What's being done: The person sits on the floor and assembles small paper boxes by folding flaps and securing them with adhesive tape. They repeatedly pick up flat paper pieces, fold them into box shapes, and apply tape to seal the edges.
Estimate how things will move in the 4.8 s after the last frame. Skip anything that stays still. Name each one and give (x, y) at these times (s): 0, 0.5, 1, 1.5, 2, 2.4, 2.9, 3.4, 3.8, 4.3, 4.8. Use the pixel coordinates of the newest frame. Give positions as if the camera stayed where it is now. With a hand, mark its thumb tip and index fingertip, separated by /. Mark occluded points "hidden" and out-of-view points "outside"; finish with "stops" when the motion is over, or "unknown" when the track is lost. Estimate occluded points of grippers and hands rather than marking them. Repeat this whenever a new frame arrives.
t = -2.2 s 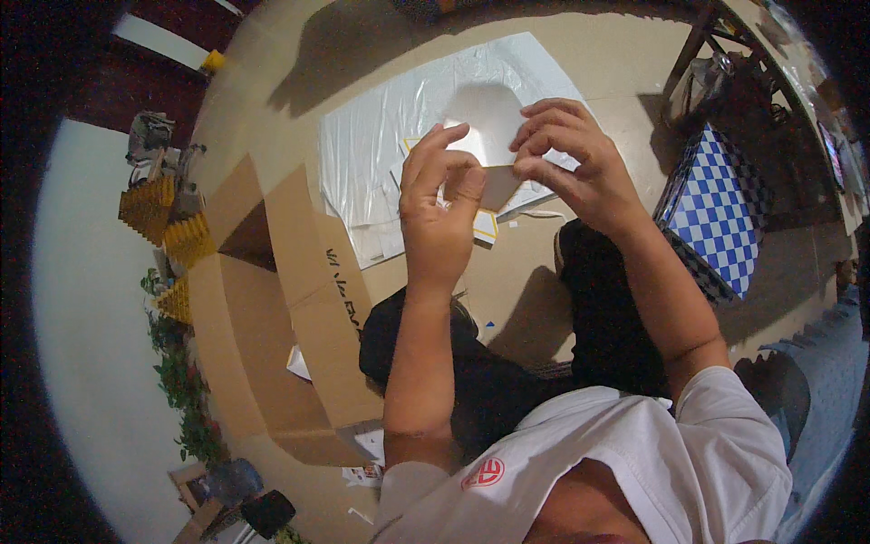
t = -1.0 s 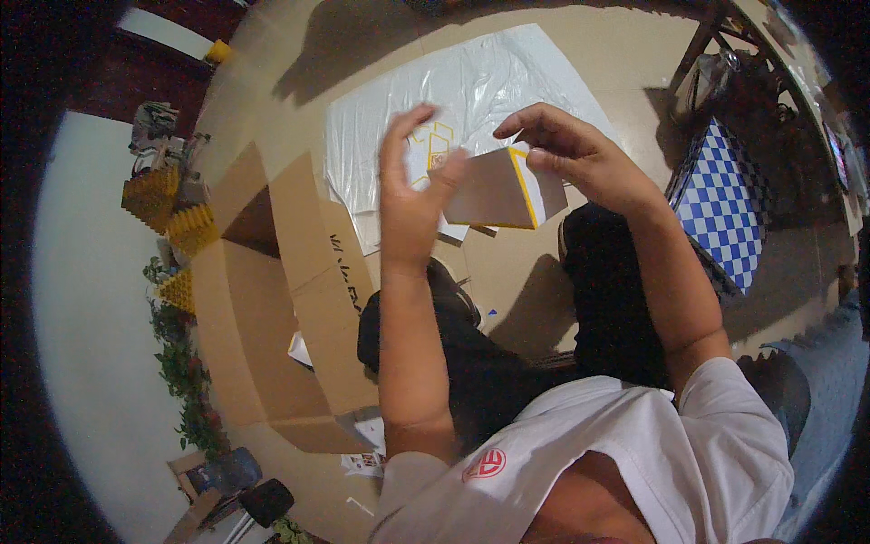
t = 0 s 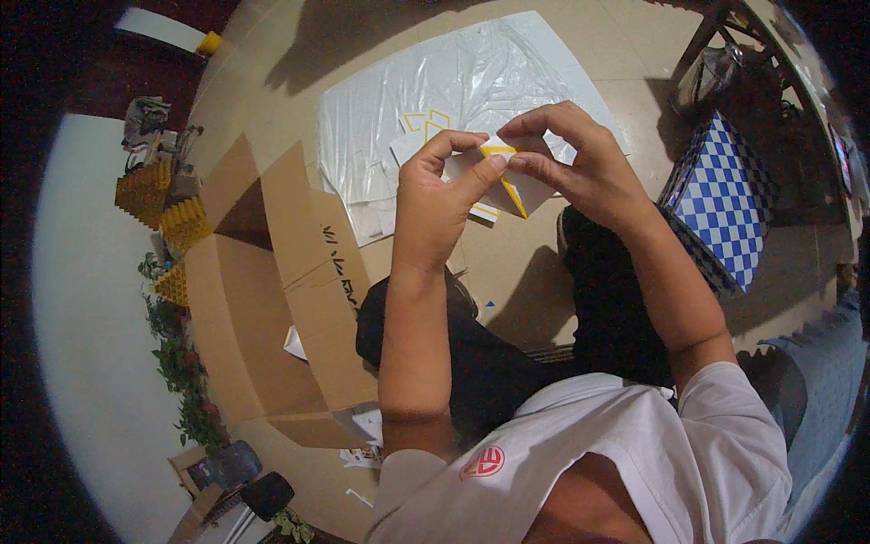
white paper box with yellow trim: (500, 174) (500, 169) (499, 151) (478, 158) (255, 275) (265, 254) hidden hidden hidden hidden hidden
white paper box blank with yellow trim and orange print: (478, 212) (478, 212) (478, 212) (478, 212) (478, 212) (478, 212) (378, 178) (313, 184) (292, 208) (436, 99) (439, 94)
left hand: (500, 160)/(490, 147) (499, 160)/(486, 148) (506, 158)/(493, 150) (429, 154)/(418, 153) (258, 267)/(243, 259) (485, 306)/(476, 271) (496, 307)/(491, 267) (445, 245)/(404, 207) (333, 164)/(343, 150) (417, 128)/(414, 111) (426, 71)/(374, 64)
right hand: (517, 162)/(516, 133) (518, 157)/(511, 137) (520, 166)/(523, 151) (498, 152)/(496, 128) (468, 177)/(466, 155) (490, 219)/(476, 188) (486, 213)/(483, 201) (438, 136)/(445, 134) (431, 185)/(405, 176) (475, 32)/(477, 37) (457, 49)/(449, 47)

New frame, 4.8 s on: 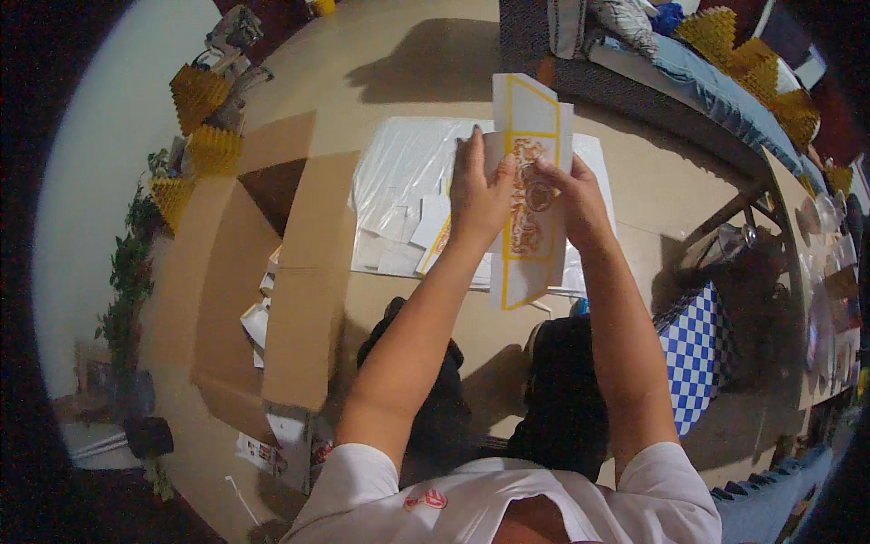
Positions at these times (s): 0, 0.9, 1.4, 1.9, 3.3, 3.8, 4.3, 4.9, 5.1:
white paper box blank with yellow trim and orange print: (527, 193) (521, 204) (522, 219) (515, 221) (523, 187) (499, 163) (486, 159) (493, 235) (527, 207)
left hand: (511, 161)/(474, 130) (511, 163)/(509, 167) (522, 186)/(515, 177) (513, 173)/(484, 140) (519, 190)/(526, 193) (502, 184)/(510, 161) (496, 189)/(502, 172) (508, 198)/(514, 205) (529, 254)/(529, 219)
right hand: (545, 159)/(537, 152) (527, 159)/(516, 165) (557, 149)/(552, 148) (534, 162)/(528, 160) (554, 151)/(544, 158) (506, 173)/(508, 182) (519, 167)/(520, 179) (527, 167)/(520, 173) (574, 151)/(561, 154)

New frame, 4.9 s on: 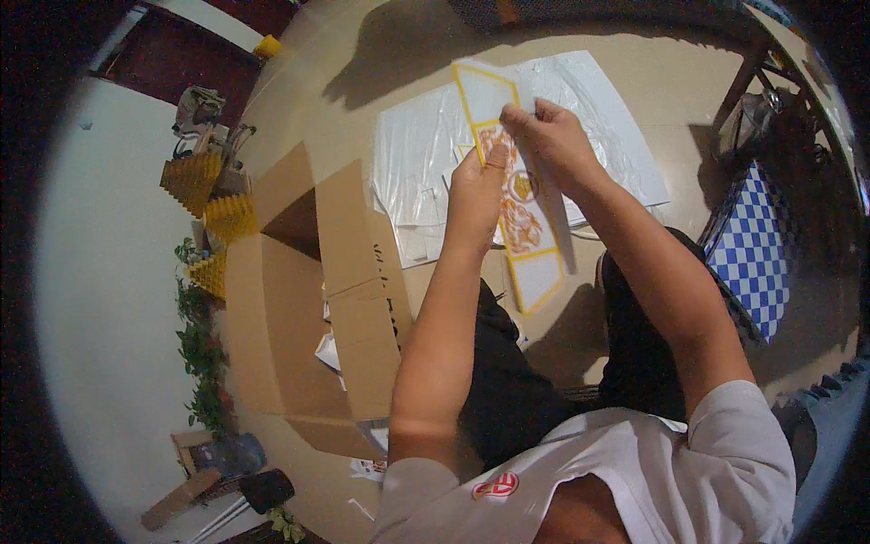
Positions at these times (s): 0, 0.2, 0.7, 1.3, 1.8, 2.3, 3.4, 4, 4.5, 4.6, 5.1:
white paper box blank with yellow trim and orange print: (511, 188) (534, 145) (543, 147) (509, 188) (512, 212) (510, 220) (465, 181) (462, 160) (500, 150) (469, 165) (494, 149)
left hand: (499, 148)/(511, 152) (544, 198)/(532, 160) (547, 204)/(534, 144) (466, 143)/(467, 131) (453, 151)/(447, 142) (453, 149)/(423, 136) (391, 157)/(401, 165) (442, 152)/(419, 133) (457, 142)/(449, 130) (423, 141)/(405, 130) (386, 167)/(399, 152)
right hand: (506, 109)/(505, 117) (547, 72)/(537, 80) (559, 68)/(545, 81) (509, 116)/(507, 113) (511, 119)/(504, 127) (509, 123)/(500, 132) (515, 168)/(520, 157) (502, 152)/(494, 146) (507, 153)/(495, 138) (520, 155)/(502, 134) (582, 140)/(551, 115)

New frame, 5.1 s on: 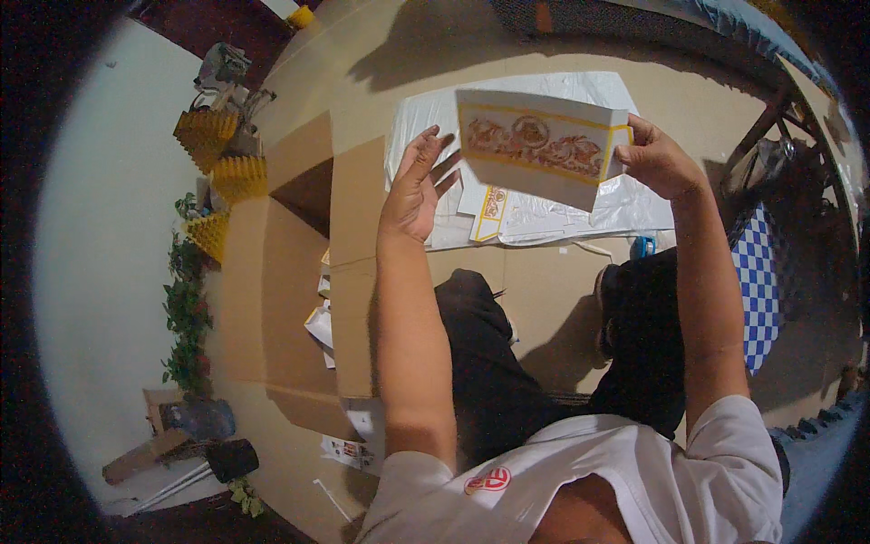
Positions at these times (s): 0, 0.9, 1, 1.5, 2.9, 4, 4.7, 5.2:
white paper box blank with yellow trim and orange print: (534, 144) (540, 191) (545, 191) (563, 217) (544, 183) (564, 227) (557, 162) (553, 187)
left hand: (430, 141)/(439, 131) (511, 165)/(501, 156) (524, 168)/(512, 158) (549, 182)/(535, 168) (542, 178)/(539, 162) (546, 185)/(540, 177) (535, 158)/(484, 157) (542, 150)/(512, 145)
right hand: (618, 150)/(591, 123) (602, 138)/(580, 129) (577, 146)/(562, 153) (565, 161)/(566, 173) (570, 180)/(567, 174) (574, 211)/(558, 174) (575, 140)/(576, 147) (563, 155)/(555, 164)

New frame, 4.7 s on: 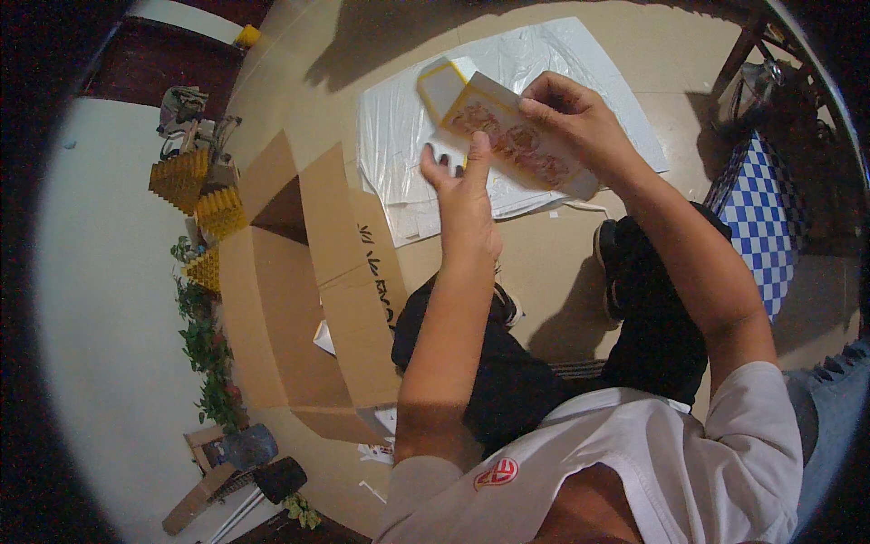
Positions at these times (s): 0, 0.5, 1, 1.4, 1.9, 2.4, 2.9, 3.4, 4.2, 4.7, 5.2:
white paper box blank with yellow trim and orange print: (508, 136) (509, 166) (468, 154) (463, 139) (448, 150) (448, 146) (417, 118) (419, 103) (478, 157) (500, 158) (510, 175)
left hand: (479, 139)/(432, 147) (484, 129)/(458, 127) (423, 122)/(429, 128) (448, 115)/(443, 123) (408, 119)/(427, 114) (415, 119)/(437, 110) (415, 121)/(429, 118) (419, 120)/(443, 108) (442, 118)/(415, 118) (428, 135)/(420, 136) (481, 165)/(476, 155)
right hand: (521, 109)/(526, 114) (511, 128)/(505, 139) (481, 168)/(480, 179) (481, 152)/(478, 160) (479, 180)/(482, 177) (478, 167)/(479, 164) (470, 183)/(471, 180) (483, 173)/(482, 169) (501, 149)/(491, 136) (522, 130)/(506, 120) (518, 149)/(518, 146)

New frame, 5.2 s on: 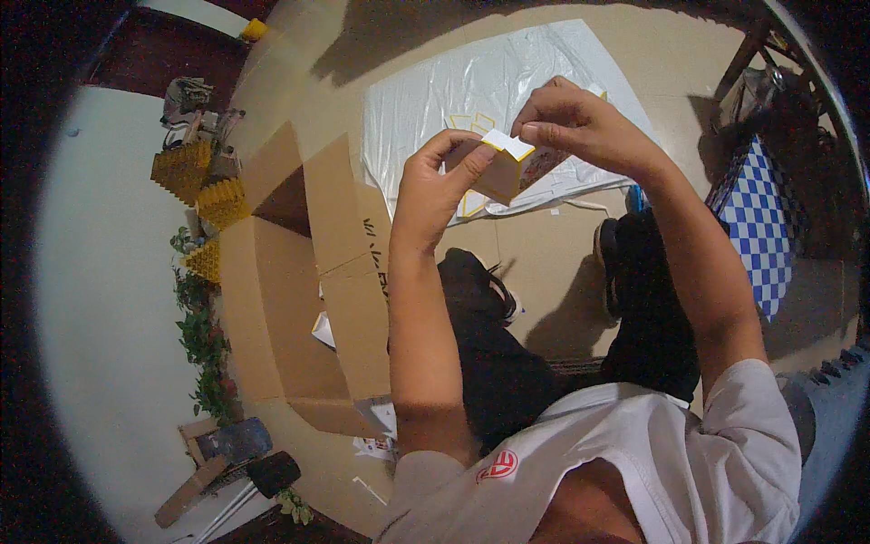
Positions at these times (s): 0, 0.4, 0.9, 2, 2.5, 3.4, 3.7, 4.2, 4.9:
white paper box blank with yellow trim and orange print: (517, 163) (536, 163) (523, 135) (508, 136) (559, 167) (570, 162) (555, 155) (525, 123) (482, 95)
left hand: (489, 152)/(483, 143) (514, 171)/(507, 165) (527, 165)/(522, 161) (506, 145)/(504, 140) (561, 182)/(556, 182) (567, 180)/(564, 182) (551, 165)/(546, 164) (530, 133)/(519, 127) (546, 130)/(541, 135)
right hand: (525, 137)/(525, 135) (536, 157)/(539, 152) (524, 132)/(514, 115) (607, 91)/(592, 88) (647, 223)/(647, 218) (642, 227)/(642, 230) (640, 228)/(635, 233) (635, 230)/(630, 238) (605, 152)/(599, 125)

